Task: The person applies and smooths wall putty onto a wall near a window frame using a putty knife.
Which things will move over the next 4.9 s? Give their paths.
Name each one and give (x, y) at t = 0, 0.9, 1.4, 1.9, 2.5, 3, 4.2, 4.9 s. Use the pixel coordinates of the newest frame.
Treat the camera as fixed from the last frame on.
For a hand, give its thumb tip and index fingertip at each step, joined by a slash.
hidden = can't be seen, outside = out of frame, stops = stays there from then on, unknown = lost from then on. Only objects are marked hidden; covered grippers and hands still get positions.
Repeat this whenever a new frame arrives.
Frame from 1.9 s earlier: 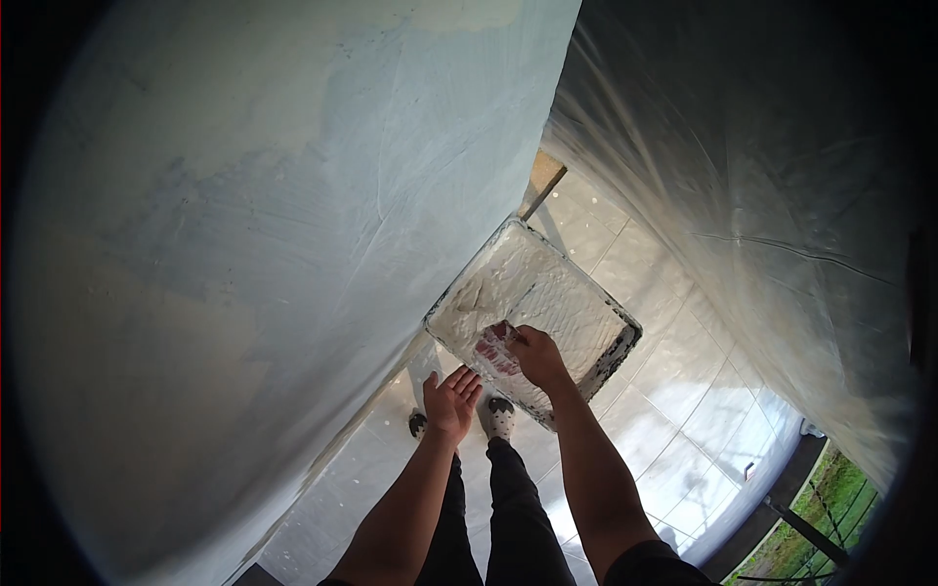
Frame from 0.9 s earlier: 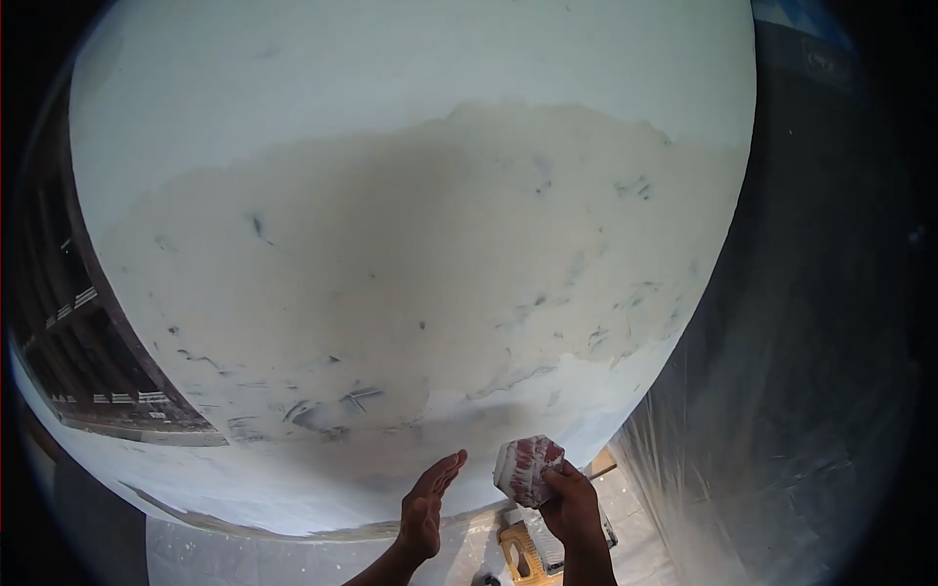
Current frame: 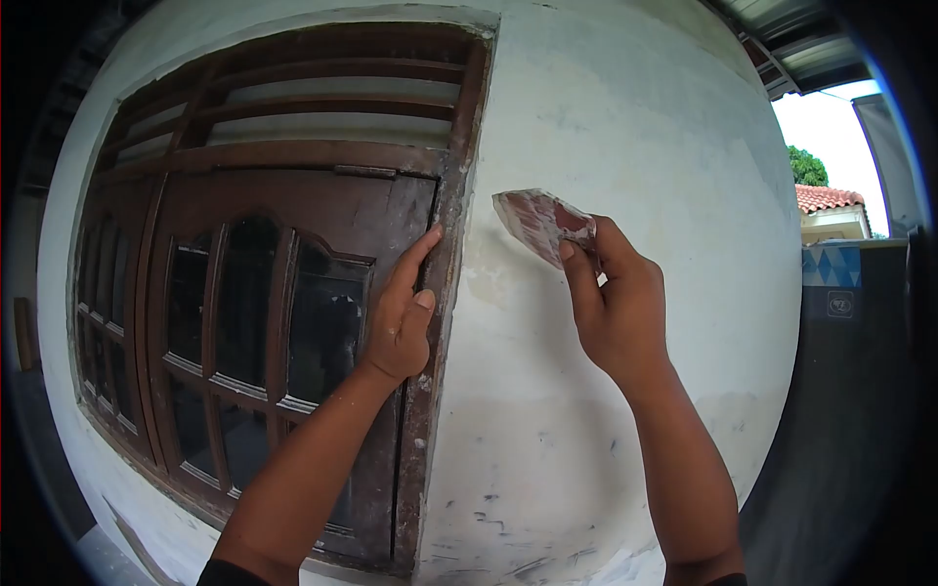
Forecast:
red plastic putty scraper: (544, 227) (517, 246) (507, 263) (514, 286) (515, 254) (509, 283) (429, 299) (510, 313)
left hand: (424, 288)/(433, 233) (402, 285)/(413, 228) (405, 287)/(417, 231) (404, 286)/(417, 229) (403, 283)/(413, 226) (383, 283)/(394, 222) (347, 267)/(373, 218) (390, 280)/(403, 222)
right hand: (570, 250)/(567, 237) (543, 285)/(525, 248) (533, 297)/(516, 261) (553, 312)/(547, 285) (543, 248)/(548, 249) (532, 288)/(539, 284) (467, 260)/(450, 262) (529, 359)/(519, 334)

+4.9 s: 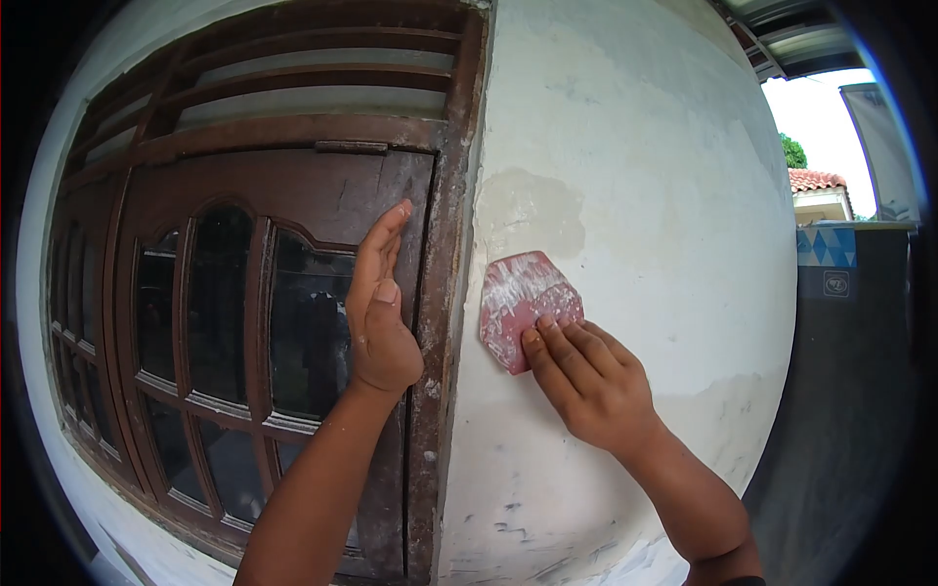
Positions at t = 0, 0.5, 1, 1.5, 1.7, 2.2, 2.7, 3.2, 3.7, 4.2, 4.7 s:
red plastic putty scraper: (528, 308) (519, 309) (525, 338) (512, 318) (557, 256) (567, 210) (561, 231) (576, 235) (529, 242) (524, 226) (521, 222)
left hand: (390, 277)/(398, 208) (392, 275)/(401, 209) (400, 277)/(410, 212) (397, 276)/(408, 211) (401, 278)/(410, 212) (404, 279)/(414, 214) (404, 279)/(415, 213) (408, 279)/(420, 217) (401, 276)/(415, 215) stops
right hand: (552, 357)/(541, 330) (540, 355)/(534, 335) (538, 377)/(535, 358) (527, 362)/(522, 344) (572, 298)/(574, 278) (585, 273)/(582, 241) (574, 280)/(573, 252) (588, 288)/(588, 260) (543, 293)/(541, 265) (544, 277)/(536, 254) (548, 279)/(530, 247)

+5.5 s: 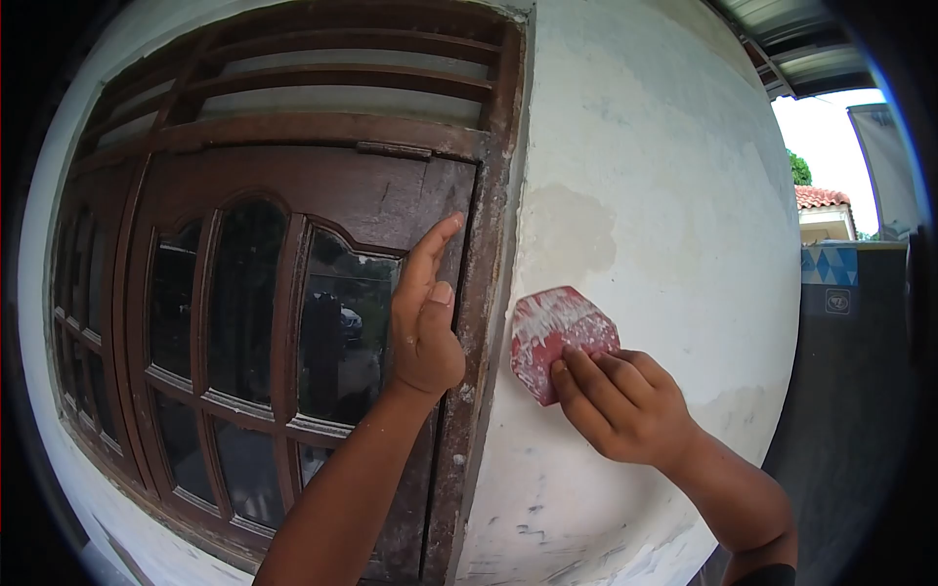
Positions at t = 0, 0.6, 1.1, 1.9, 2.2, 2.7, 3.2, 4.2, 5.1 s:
red plastic putty scraper: (561, 341) (500, 221) (562, 196) (566, 222) (589, 248) (606, 209) (608, 230) (592, 287) (586, 273)
left hand: (440, 282)/(451, 219) (431, 279)/(440, 215) (425, 276)/(442, 216) (438, 279)/(451, 219) (443, 280)/(458, 221) (456, 286)/(466, 230) (461, 285)/(474, 232) stops
right hand: (578, 372)/(575, 359) (508, 195)/(487, 183) (600, 185)/(577, 175) (585, 288)/(575, 246) (610, 289)/(602, 255) (621, 278)/(614, 233) (622, 285)/(618, 247) (607, 336)/(601, 297) (600, 324)/(594, 287)

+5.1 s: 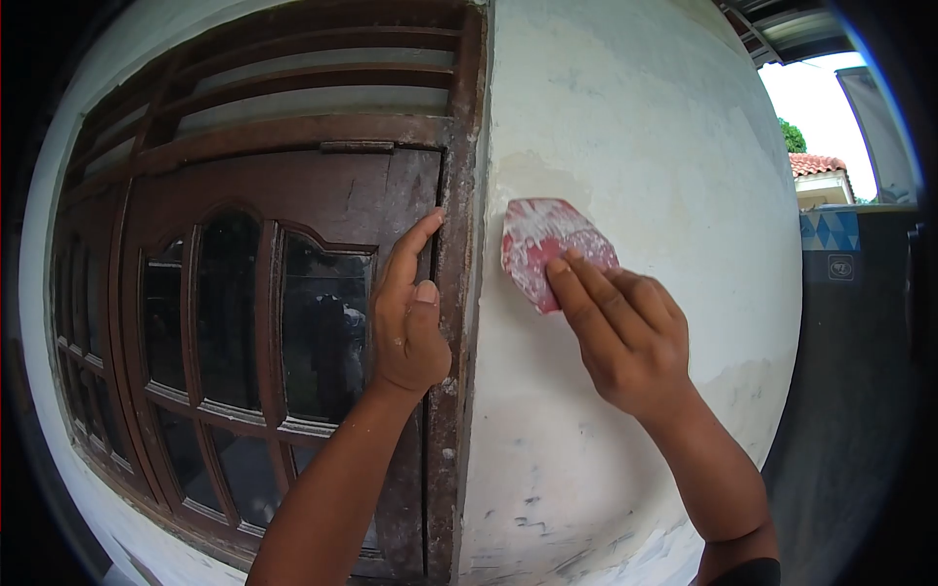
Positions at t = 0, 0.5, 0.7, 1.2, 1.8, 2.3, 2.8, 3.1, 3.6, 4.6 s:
red plastic putty scraper: (554, 252) (547, 232) (546, 299) (551, 243) (564, 200) (581, 201) (584, 206) (547, 335) (523, 375) outside
left hand: (425, 279)/(433, 217) (425, 282)/(432, 217) (426, 281)/(433, 218) (423, 278)/(432, 217) (429, 282)/(439, 221) (433, 279)/(440, 222) (435, 279)/(446, 223) (427, 277)/(438, 221) (426, 281)/(438, 222) outside
right hand: (575, 306)/(562, 266) (570, 296)/(558, 252) (570, 334)/(556, 298) (575, 293)/(562, 251) (586, 278)/(573, 226) (596, 273)/(584, 228) (600, 278)/(592, 231) (567, 373)/(557, 334) (547, 420)/(530, 390) outside

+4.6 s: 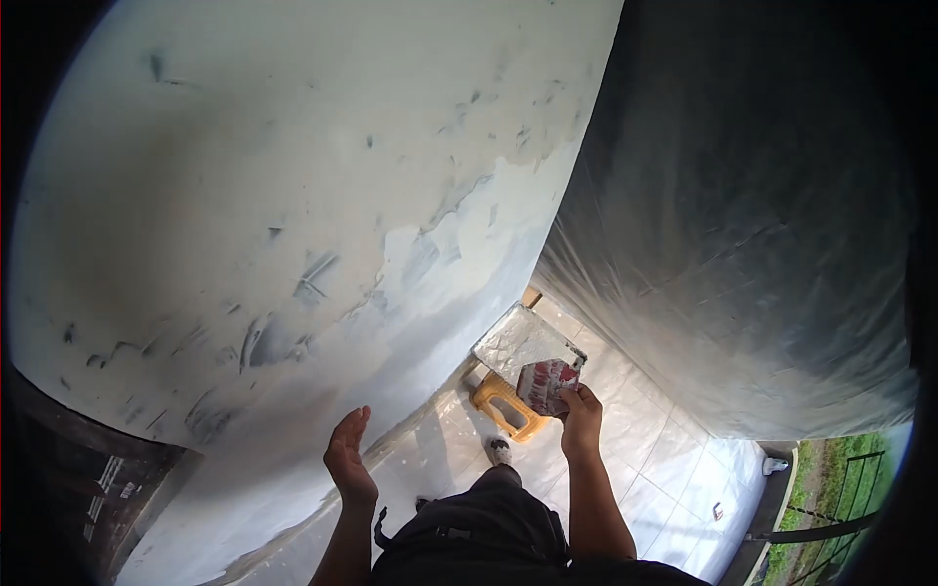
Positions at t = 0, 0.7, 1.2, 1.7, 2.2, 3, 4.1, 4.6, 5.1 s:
red plastic putty scraper: (547, 387) (494, 332) (465, 337) (466, 338) (470, 339) (474, 344) (474, 250) hidden hidden
left hand: (339, 432)/(363, 405) (429, 356)/(444, 362) (428, 342)/(446, 357) unknown
right hand: (564, 382)/(557, 375) (497, 327)/(499, 329) (471, 333)/(472, 335) (472, 335)/(472, 334) (476, 335)/(475, 336) (479, 339)/(479, 341) (489, 256)/(467, 238) unknown

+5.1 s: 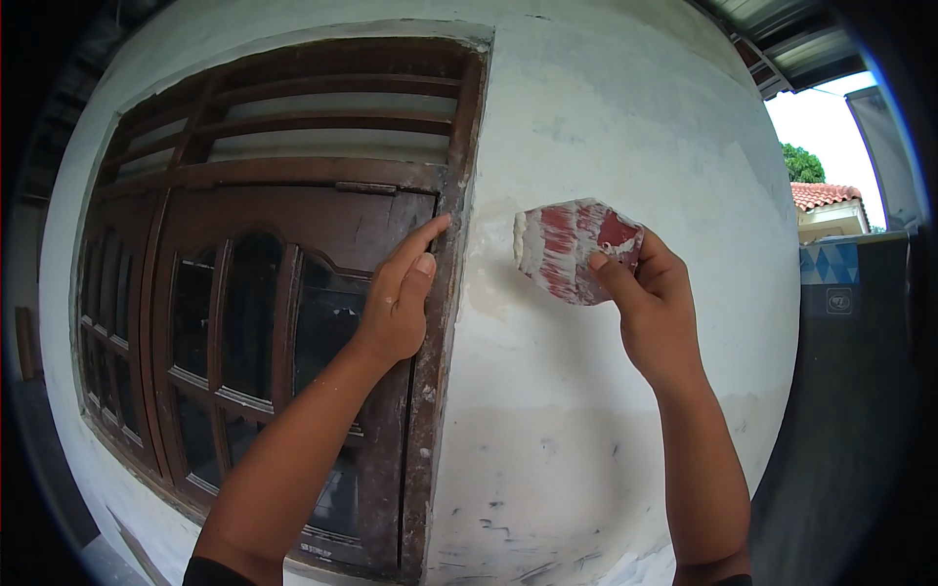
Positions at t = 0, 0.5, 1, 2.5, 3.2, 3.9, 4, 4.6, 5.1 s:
red plastic putty scraper: (576, 251) (507, 179) (495, 179) (520, 183) (518, 202) (511, 238) (520, 187) (527, 180) (521, 196)
left hand: (426, 258)/(439, 219) (433, 278)/(448, 225) (430, 274)/(447, 225) unknown
right hand: (597, 253)/(586, 243) (544, 186)/(540, 172) (532, 199)/(516, 178) (546, 225)/(533, 181) (542, 242)/(529, 203) (538, 266)/(522, 224) (544, 227)/(533, 186) (554, 217)/(543, 179) (547, 231)/(529, 191)

